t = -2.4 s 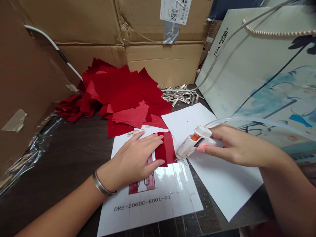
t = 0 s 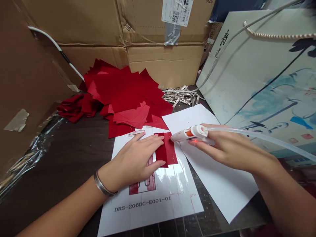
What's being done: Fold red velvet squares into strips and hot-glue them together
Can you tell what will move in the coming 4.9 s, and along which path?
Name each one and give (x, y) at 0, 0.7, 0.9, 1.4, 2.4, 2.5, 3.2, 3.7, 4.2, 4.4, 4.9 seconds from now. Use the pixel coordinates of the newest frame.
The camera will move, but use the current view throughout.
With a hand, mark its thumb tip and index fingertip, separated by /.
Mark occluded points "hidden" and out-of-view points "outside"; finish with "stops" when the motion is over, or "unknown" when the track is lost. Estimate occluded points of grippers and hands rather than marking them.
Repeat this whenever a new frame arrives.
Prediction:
white hot glue gun: (193, 135) (198, 116) (198, 114) (196, 116) stops
left hand: (163, 163)/(166, 143) (163, 162)/(165, 144) (163, 162)/(165, 144) (163, 163)/(165, 142) (163, 163)/(165, 144) (164, 163)/(165, 145) (164, 163)/(161, 149) (164, 164)/(161, 149) (160, 159)/(159, 151) (158, 158)/(158, 150) (158, 159)/(158, 146)
right hand: (192, 142)/(202, 148) (193, 119)/(196, 129) (193, 118)/(185, 118) (199, 132)/(205, 131) (178, 138)/(171, 149) (176, 142)/(169, 148) (177, 149)/(165, 146) (172, 154)/(164, 145) (169, 154)/(161, 149) (169, 155)/(160, 146) (166, 159)/(160, 148)

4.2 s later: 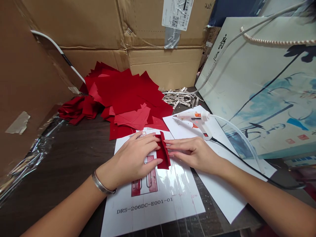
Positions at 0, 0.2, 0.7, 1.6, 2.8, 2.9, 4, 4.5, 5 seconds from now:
left hand: (162, 160)/(160, 152) (160, 160)/(160, 151) (160, 160)/(159, 148) (158, 160)/(156, 147) (158, 145)/(162, 137) (158, 145)/(162, 138) (159, 147)/(163, 144) (161, 153)/(162, 143) (161, 155)/(162, 143)
right hand: (171, 156)/(163, 150) (170, 156)/(162, 147) (168, 160)/(161, 149) (167, 162)/(160, 150) (168, 160)/(162, 150) (168, 161)/(162, 150) (168, 160)/(162, 149) (171, 162)/(166, 163) (171, 168)/(167, 170)

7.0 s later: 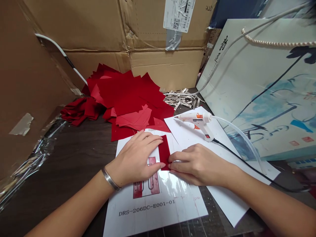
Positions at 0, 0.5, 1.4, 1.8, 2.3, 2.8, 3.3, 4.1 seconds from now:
folded red velvet strip: (164, 152) (165, 152) (165, 152) (163, 155) (163, 157) (163, 155) (162, 155) (164, 159)
left hand: (163, 164)/(163, 143) (164, 164)/(165, 142) (164, 145)/(165, 143) (162, 146)/(164, 142) (161, 146)/(164, 143) (156, 141)/(159, 138) (160, 143)/(162, 151) (159, 146)/(167, 146)
right hand: (175, 171)/(171, 170) (169, 159)/(175, 166) (163, 173)/(167, 180) (163, 174)/(167, 182) (164, 171)/(173, 181) (166, 169)/(174, 180) (165, 175)/(169, 177) (167, 171)/(172, 180)

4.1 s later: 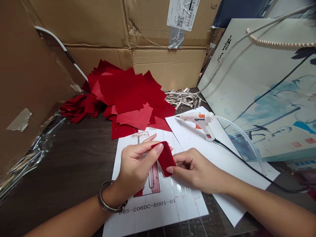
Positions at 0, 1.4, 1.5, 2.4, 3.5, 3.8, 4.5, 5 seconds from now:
folded red velvet strip: (166, 158) (164, 160) (163, 160) (165, 160) (170, 173) (169, 173) (170, 168) (169, 164)
left hand: (161, 145)/(169, 145) (159, 140)/(167, 143) (158, 139)/(167, 144) (158, 140)/(166, 143) (175, 170)/(187, 166) (178, 173)/(189, 169) (183, 179)/(186, 160) (174, 166)/(184, 162)
right hand: (168, 170)/(173, 179) (169, 178)/(173, 187) (169, 178)/(173, 188) (167, 178)/(172, 190) (174, 164)/(168, 176) (172, 163)/(168, 175) (173, 161)/(163, 169) (170, 163)/(169, 177)

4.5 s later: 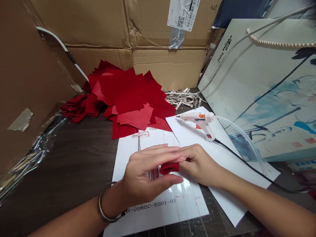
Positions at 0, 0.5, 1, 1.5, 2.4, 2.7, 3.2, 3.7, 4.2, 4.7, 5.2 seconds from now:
folded red velvet strip: (170, 168) (169, 164) (166, 163) (167, 148) (165, 152) (166, 155) (169, 142) (167, 148) (167, 138) (167, 140) (166, 143)
left hand: (184, 179)/(187, 160) (174, 165)/(185, 161) (161, 143)/(169, 144) (160, 138)/(165, 150) (163, 141)/(165, 144) (160, 137)/(160, 140) (167, 141)/(165, 135) (165, 147)/(173, 140) (168, 155)/(171, 140) (162, 145)/(167, 139) (167, 151)/(168, 136)
right hand: (173, 161)/(163, 169) (171, 163)/(169, 177) (169, 176)/(173, 190) (171, 162)/(168, 171) (168, 169)/(169, 173) (170, 167)/(169, 173) (169, 157)/(164, 156) (177, 149)/(173, 140) (190, 135)/(195, 133) (200, 140)/(212, 128) (196, 123)/(202, 132)

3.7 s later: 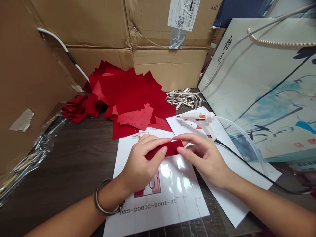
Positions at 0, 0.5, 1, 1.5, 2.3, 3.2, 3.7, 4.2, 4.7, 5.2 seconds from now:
white hot glue gun: (201, 118) (201, 118) (201, 118) (203, 119) (204, 130) (191, 143) (192, 141) (193, 142) (190, 143) (204, 126)
folded red velvet strip: (167, 149) (167, 139) (167, 140) (166, 143) (164, 145) (164, 151) stops
left hand: (165, 148)/(173, 141) (169, 156)/(171, 140) (162, 145)/(167, 139) (167, 151)/(168, 136) (165, 148)/(168, 139) (159, 151)/(161, 150) (160, 151)/(160, 150) (160, 151)/(160, 151) (160, 151)/(161, 150) (161, 149)/(160, 150)
right hand: (178, 149)/(174, 140) (190, 135)/(195, 133) (200, 140)/(213, 128) (196, 123)/(203, 132) (197, 138)/(202, 148) (192, 150)/(197, 154) (192, 148)/(203, 155) (195, 149)/(197, 152) (191, 151)/(187, 149) (200, 135)/(215, 147)

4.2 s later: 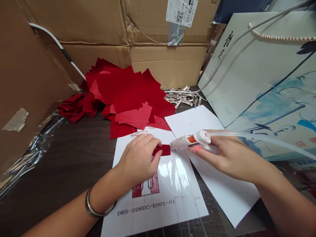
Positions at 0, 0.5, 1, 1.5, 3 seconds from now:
white hot glue gun: (192, 142) (188, 142) (203, 125) (200, 118) (204, 118)
folded red velvet strip: (163, 150) (163, 150) (162, 149) (162, 149) (176, 155)
left hand: (159, 151)/(159, 150) (158, 150)/(159, 149) (160, 148)/(158, 150) (162, 155)/(165, 144) (162, 157)/(174, 153)
right hand: (193, 148)/(196, 151) (190, 150)/(186, 149) (199, 134)/(215, 146) (194, 122)/(198, 132) (182, 159)/(174, 150)

